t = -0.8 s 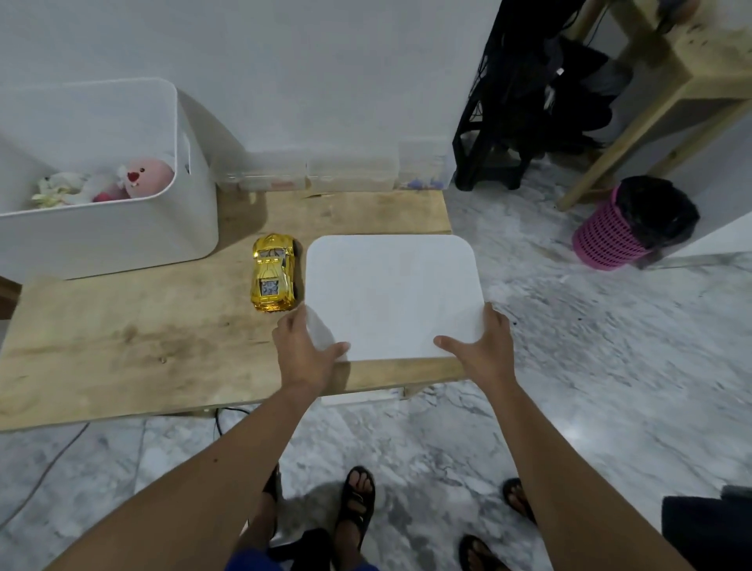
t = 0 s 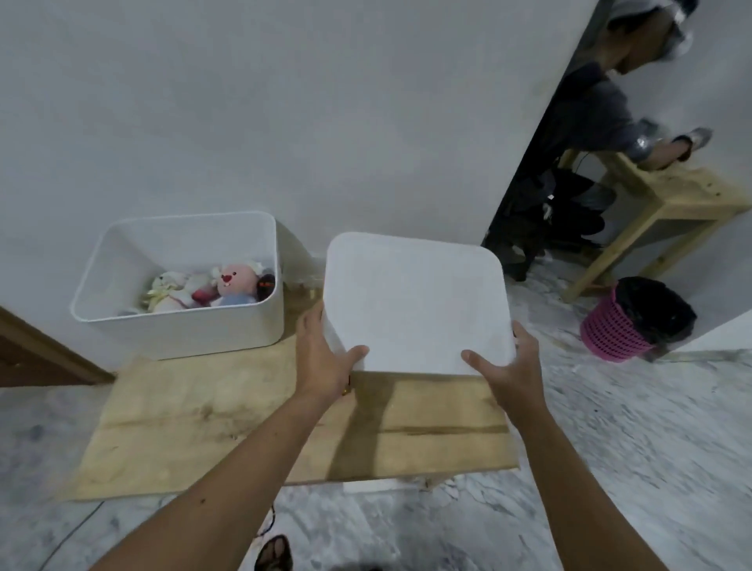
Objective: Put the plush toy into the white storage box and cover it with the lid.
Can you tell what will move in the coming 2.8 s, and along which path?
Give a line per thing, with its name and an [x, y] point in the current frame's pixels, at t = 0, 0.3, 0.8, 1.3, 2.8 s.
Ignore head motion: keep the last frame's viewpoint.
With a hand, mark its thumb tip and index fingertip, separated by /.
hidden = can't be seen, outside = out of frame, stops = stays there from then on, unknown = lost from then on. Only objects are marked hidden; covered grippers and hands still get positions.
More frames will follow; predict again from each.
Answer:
white rectangular box lid: [417, 305] [287, 223] [163, 252] [170, 255] [181, 257]
left hand: [366, 351]/[327, 307] [226, 276]/[175, 229] [103, 299]/[61, 267] [109, 295]/[79, 263] [118, 297]/[94, 235]
right hand: [462, 353]/[501, 323] [344, 273]/[392, 239] [211, 282]/[261, 251] [215, 283]/[257, 257] [217, 277]/[272, 230]

